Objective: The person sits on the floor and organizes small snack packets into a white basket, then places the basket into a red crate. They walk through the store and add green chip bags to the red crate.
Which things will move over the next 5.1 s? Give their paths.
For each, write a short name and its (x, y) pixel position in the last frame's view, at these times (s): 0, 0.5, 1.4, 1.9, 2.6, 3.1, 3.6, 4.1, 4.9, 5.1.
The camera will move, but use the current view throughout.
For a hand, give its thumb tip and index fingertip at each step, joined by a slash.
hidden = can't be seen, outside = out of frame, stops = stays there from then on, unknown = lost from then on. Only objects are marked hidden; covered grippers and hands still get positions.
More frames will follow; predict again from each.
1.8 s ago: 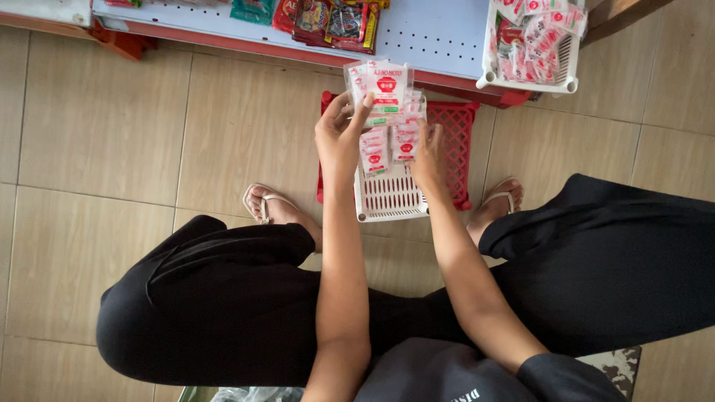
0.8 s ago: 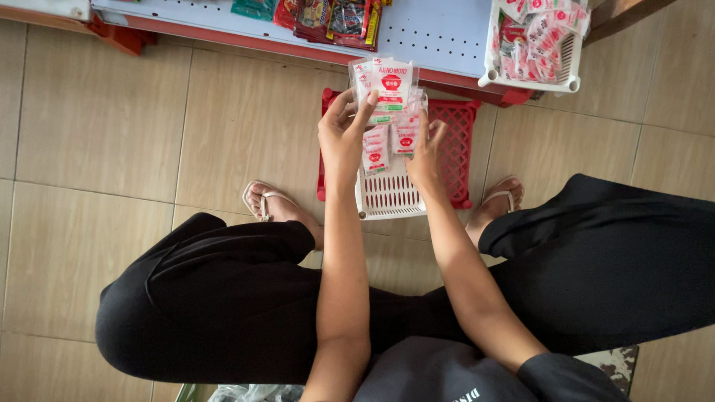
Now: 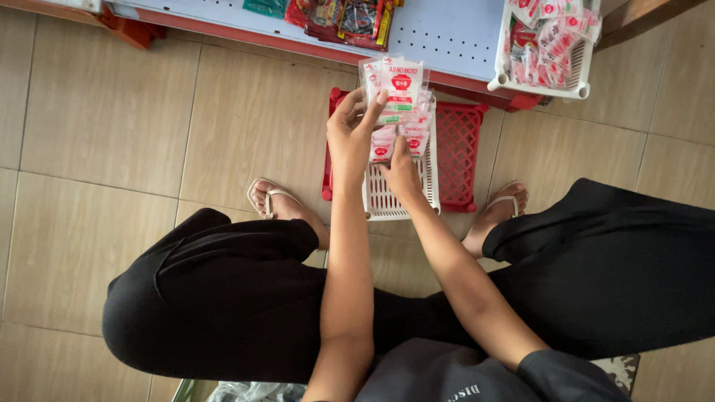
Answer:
white slotted plastic basket: (401, 159) (401, 159) (401, 159) (401, 159) (401, 159) (401, 159) (401, 159) (394, 147) (389, 139) (389, 139)
bunch of white and red Ajinomoto sachets: (393, 89) (392, 90) (411, 93) (369, 94) (379, 92) (381, 92) (362, 107) (349, 140) (398, 115) (387, 110)
left hand: (382, 97)/(377, 86) (381, 98)/(377, 87) (406, 105)/(400, 92) (369, 99)/(369, 91) (379, 98)/(376, 89) (381, 98)/(378, 90) (360, 118)/(360, 112) (345, 142)/(345, 141) (394, 117)/(390, 113) (372, 114)/(380, 112)
right hand: (376, 164)/(396, 137) (374, 167)/(395, 135) (439, 102)/(438, 98) (429, 142)/(430, 141) (407, 164)/(420, 144) (408, 163)/(413, 142) (435, 154)/(450, 143) (426, 157)/(434, 154) (404, 122)/(414, 123) (417, 116)/(419, 118)

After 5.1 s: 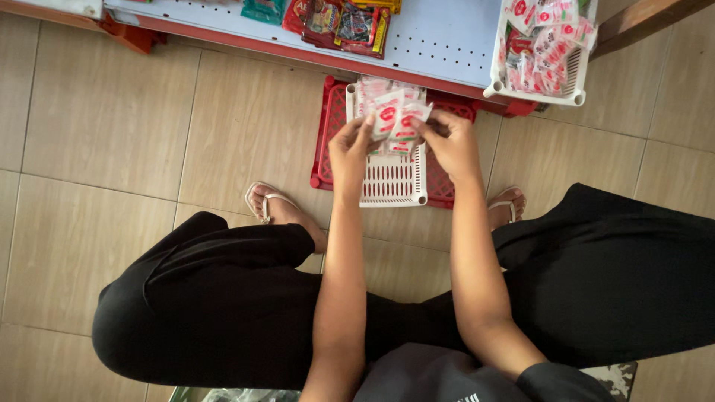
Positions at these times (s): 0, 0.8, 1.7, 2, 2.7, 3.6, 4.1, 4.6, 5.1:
white slotted plastic basket: (387, 146) (387, 146) (387, 146) (387, 146) (390, 153) (442, 100) (450, 67) (465, 67) (451, 68)
bunch of white and red Ajinomoto sachets: (385, 116) (352, 107) (370, 149) (370, 149) (370, 149) hidden hidden hidden hidden
left hand: (368, 122)/(377, 120) (335, 115)/(345, 114) (322, 114)/(331, 106) (334, 117)/(343, 109) (350, 157)/(346, 154) (394, 110)/(390, 95) (389, 70)/(389, 54) outside (454, 68)/(453, 51)
right hand: (413, 124)/(415, 126) (404, 149)/(423, 134) (376, 155)/(383, 146) (378, 150)/(391, 139) (415, 162)/(427, 151) (471, 115)/(484, 106) (479, 91)/(492, 87) (529, 51)/(562, 15) (556, 43)/(561, 32)

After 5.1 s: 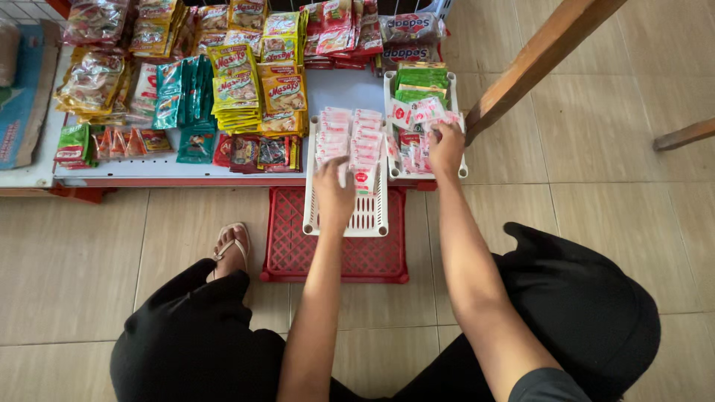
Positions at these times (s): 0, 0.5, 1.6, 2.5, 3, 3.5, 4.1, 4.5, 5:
bunch of white and red Ajinomoto sachets: (444, 123) (436, 123) (343, 130) (289, 135) (308, 132) (306, 133) (312, 132) (328, 142) (272, 142)
left hand: (351, 172)/(346, 160) (314, 190)/(311, 173) (331, 142)/(328, 132) (278, 141)/(277, 135) (295, 138)/(296, 134) (293, 138)/(294, 135) (301, 139)/(301, 134) (322, 147)/(314, 137) (252, 145)/(256, 139)
right hand: (432, 135)/(433, 127) (442, 121)/(447, 113) (368, 113)/(370, 114) (370, 190)/(368, 178) (361, 198)/(359, 166) (365, 193)/(354, 152) (368, 191)/(364, 145) (358, 140)/(359, 135) (348, 171)/(345, 166)

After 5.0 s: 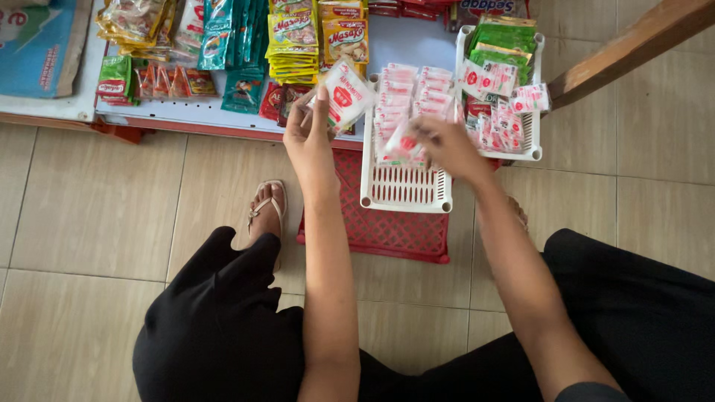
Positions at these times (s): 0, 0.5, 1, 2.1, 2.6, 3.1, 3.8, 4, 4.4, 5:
bunch of white and red Ajinomoto sachets: (342, 96) (364, 95) (359, 94) (368, 97) (372, 99) (409, 107) (391, 143) stops
left hand: (321, 98)/(323, 91) (344, 93)/(348, 88) (339, 93)/(343, 86) (349, 94)/(354, 89) (354, 93)/(359, 87) (392, 103)/(394, 101) (392, 158)/(391, 136) (389, 160)/(398, 123) (392, 156)/(389, 118) (410, 138)/(384, 106)
right hand: (415, 138)/(410, 132) (389, 171)/(392, 136) (389, 159)/(404, 108) (401, 169)/(409, 104) (431, 166)/(428, 105) (431, 150)/(430, 104) (423, 159)/(433, 145) (424, 169)/(435, 142) (422, 166)/(440, 126) (451, 140)/(468, 113)

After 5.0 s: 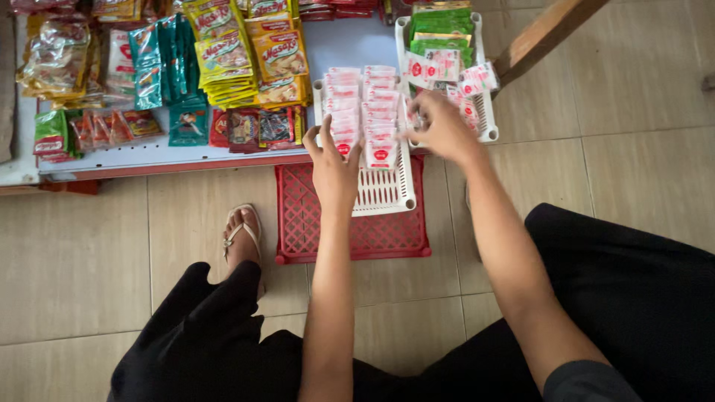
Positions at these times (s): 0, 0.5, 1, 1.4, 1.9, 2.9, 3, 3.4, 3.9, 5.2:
bunch of white and red Ajinomoto sachets: hidden (460, 112) (473, 102) (404, 117) (366, 114) (354, 108) (356, 108) (358, 109) (355, 107) (303, 107)
left hand: (361, 144)/(327, 117) (383, 137)/(359, 112) (384, 139)/(362, 114) (358, 119)/(364, 106) (353, 125)/(330, 108) (341, 120)/(320, 106) (342, 121)/(321, 107) (350, 121)/(324, 111) (348, 122)/(322, 107) (290, 120)/(272, 112)
right hand: (404, 137)/(416, 107) (452, 128)/(441, 103) (475, 101)/(468, 83) (423, 114)/(417, 88) (384, 127)/(387, 72) (391, 96)/(395, 92) (386, 112)/(388, 94) (391, 89)/(388, 86) (387, 104)/(387, 92) (348, 162)/(351, 135)

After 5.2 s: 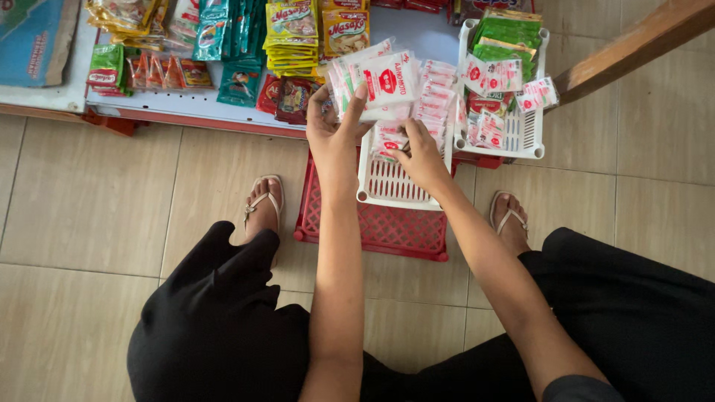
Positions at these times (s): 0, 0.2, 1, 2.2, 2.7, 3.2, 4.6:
bunch of white and red Ajinomoto sachets: (374, 84) (379, 85) (398, 97) (348, 83) (355, 86) (360, 87) (371, 102)
left hand: (361, 93)/(340, 83) (367, 94)/(347, 82) (388, 103)/(364, 87) (333, 94)/(319, 86) (342, 94)/(329, 87) (349, 95)/(336, 87) (364, 99)/(350, 86)
right hand: (390, 151)/(400, 125) (389, 152)/(404, 115) (425, 101)/(433, 93) (389, 162)/(390, 129) (388, 159)/(391, 124) (384, 167)/(394, 114) (445, 94)/(441, 99)

